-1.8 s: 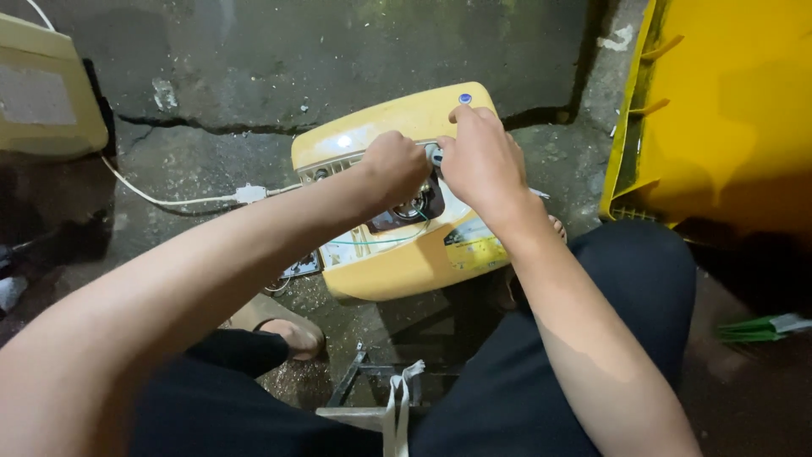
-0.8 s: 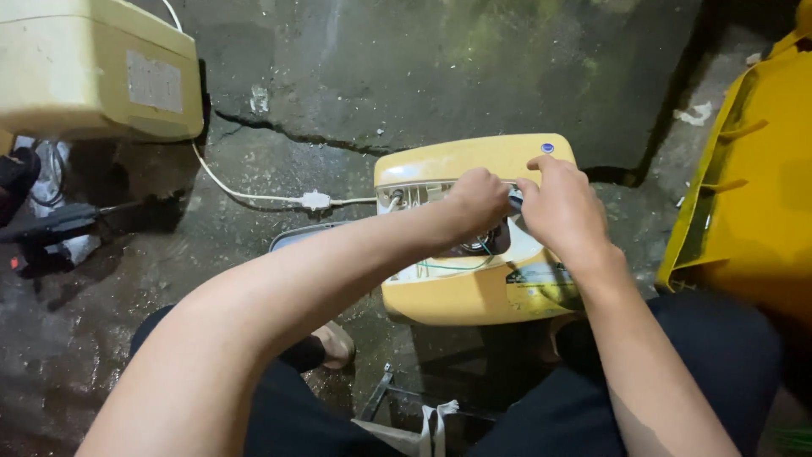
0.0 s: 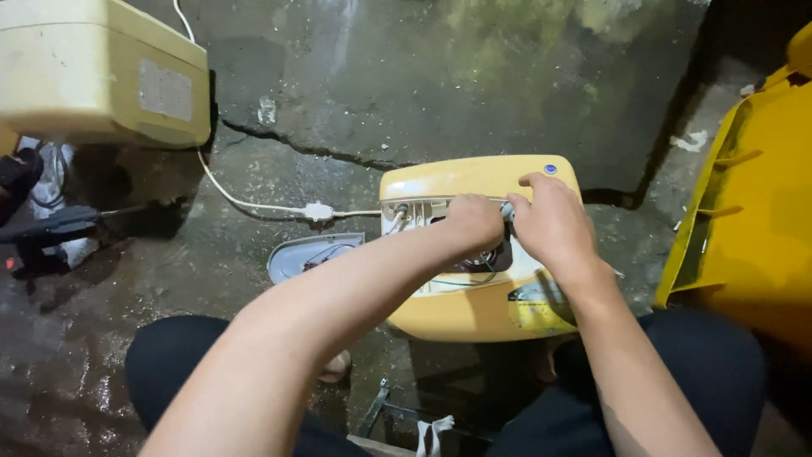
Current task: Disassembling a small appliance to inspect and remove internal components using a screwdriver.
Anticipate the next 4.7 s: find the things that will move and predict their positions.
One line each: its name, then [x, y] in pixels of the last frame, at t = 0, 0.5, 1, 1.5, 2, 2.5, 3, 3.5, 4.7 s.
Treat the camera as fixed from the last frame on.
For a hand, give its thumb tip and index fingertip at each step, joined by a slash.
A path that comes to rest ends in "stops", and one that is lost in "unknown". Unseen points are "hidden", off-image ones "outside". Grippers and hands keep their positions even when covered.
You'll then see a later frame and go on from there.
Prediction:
small metal hand tool: hidden [480, 218] hidden hidden hidden [471, 238] [475, 239] [474, 231] [484, 226]
left hand: [486, 224]/[482, 224] [461, 215]/[457, 226] [477, 216]/[473, 219] [480, 222]/[475, 222] [481, 225]/[479, 211] [465, 218]/[477, 200] [466, 224]/[456, 221] stops

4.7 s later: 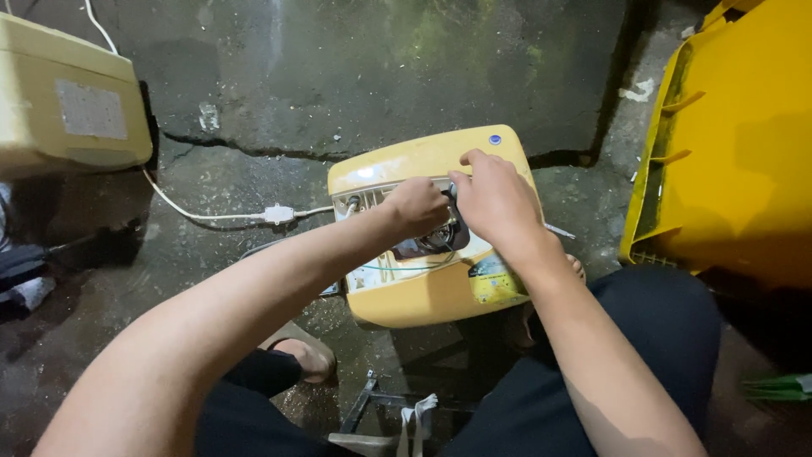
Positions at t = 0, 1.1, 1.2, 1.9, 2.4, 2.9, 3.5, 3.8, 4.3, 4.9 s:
left hand: [426, 211]/[420, 214] [425, 204]/[420, 210] [427, 204]/[420, 211] [425, 205]/[419, 206] [426, 223]/[425, 216] [421, 207]/[414, 213] [443, 211]/[442, 210] [437, 211]/[432, 211] [447, 214]/[443, 215] [435, 215]/[431, 222]

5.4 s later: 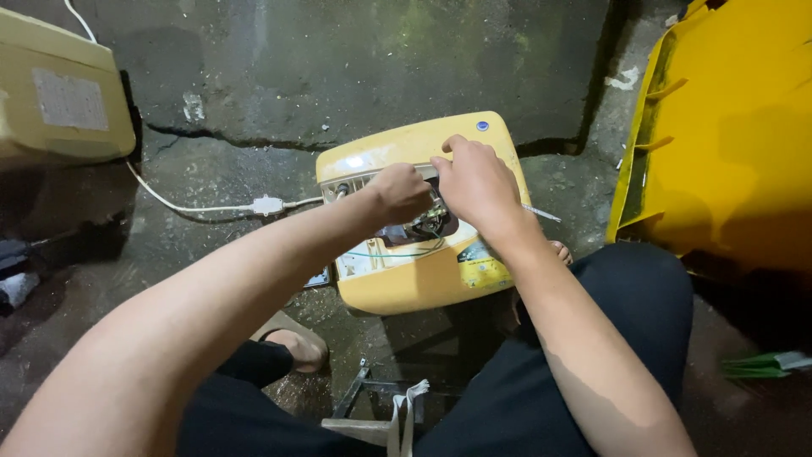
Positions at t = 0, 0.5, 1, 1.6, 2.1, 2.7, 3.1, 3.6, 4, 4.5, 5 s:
left hand: [409, 199]/[403, 203] [428, 205]/[419, 204] [428, 197]/[428, 194] [420, 210]/[417, 211] [408, 205]/[404, 207] [414, 211]/[409, 213] [420, 198]/[417, 198] [414, 208]/[408, 212] [422, 196]/[417, 199] [405, 197]/[399, 206] [432, 203]/[429, 209]

